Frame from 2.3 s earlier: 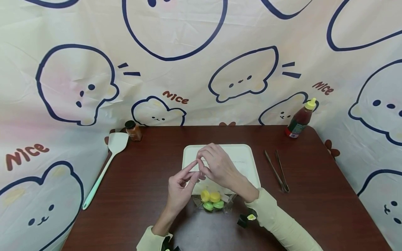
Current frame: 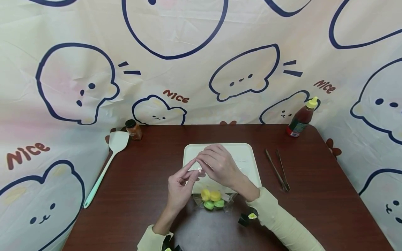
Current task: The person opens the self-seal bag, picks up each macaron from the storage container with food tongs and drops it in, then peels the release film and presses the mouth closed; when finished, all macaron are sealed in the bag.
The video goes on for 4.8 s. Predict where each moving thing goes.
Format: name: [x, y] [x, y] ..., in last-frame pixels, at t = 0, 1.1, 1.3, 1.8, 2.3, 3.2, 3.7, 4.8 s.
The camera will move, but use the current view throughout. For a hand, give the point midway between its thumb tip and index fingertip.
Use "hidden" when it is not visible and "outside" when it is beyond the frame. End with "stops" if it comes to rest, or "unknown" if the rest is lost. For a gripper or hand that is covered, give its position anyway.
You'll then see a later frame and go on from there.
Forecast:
thin clear release film strip: hidden [209, 155] [211, 155] [218, 153] [225, 152] [240, 152] [249, 153] [271, 154]
right hand: [193, 159] [204, 153] [208, 152] [219, 149] [229, 148] [250, 148] [262, 149] [290, 150]

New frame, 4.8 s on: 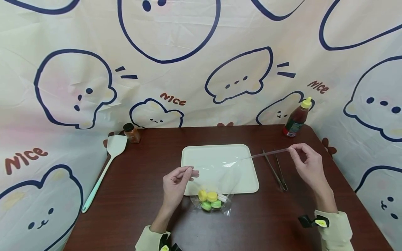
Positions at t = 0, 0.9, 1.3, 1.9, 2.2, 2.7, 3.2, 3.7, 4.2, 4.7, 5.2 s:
thin clear release film strip: [266, 153] [282, 156] [282, 156] [276, 155] [273, 154] [279, 163] [285, 173] stops
right hand: [285, 150] [300, 153] [300, 153] [286, 149] [278, 146] [263, 142] [237, 162] [225, 169] [229, 168] [228, 165] [231, 169]

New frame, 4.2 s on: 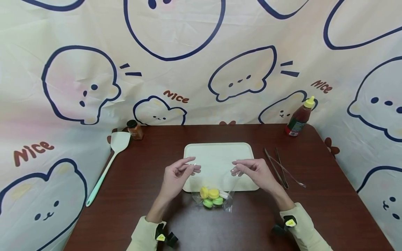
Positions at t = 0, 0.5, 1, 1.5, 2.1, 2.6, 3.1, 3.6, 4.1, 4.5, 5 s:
right hand: [231, 166] [229, 163] [233, 167] [235, 168] [233, 169] [230, 161] [223, 160] [197, 170] stops

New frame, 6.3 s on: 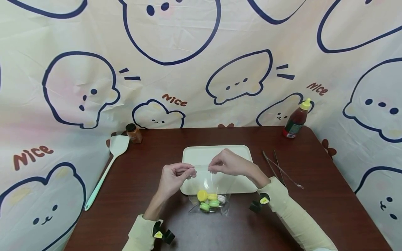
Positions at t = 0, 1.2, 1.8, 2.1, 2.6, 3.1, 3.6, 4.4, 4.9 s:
clear self-seal bag of macarons: [210, 191] [210, 191] [209, 191] [209, 191] [208, 192] [192, 195] [157, 203] [135, 182] [136, 173]
left hand: [191, 169] [190, 170] [188, 170] [187, 170] [186, 174] [165, 183] [132, 184] [116, 162] [119, 154]
right hand: [205, 172] [214, 172] [221, 170] [225, 169] [224, 171] [210, 180] [176, 183] [152, 162] [153, 156]

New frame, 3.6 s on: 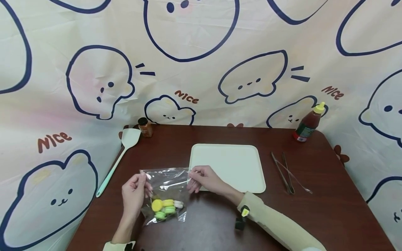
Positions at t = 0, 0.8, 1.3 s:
clear self-seal bag of macarons: [166, 196] [145, 175] [145, 166]
left hand: [143, 176] [128, 154] [130, 146]
right hand: [184, 178] [162, 156] [163, 151]

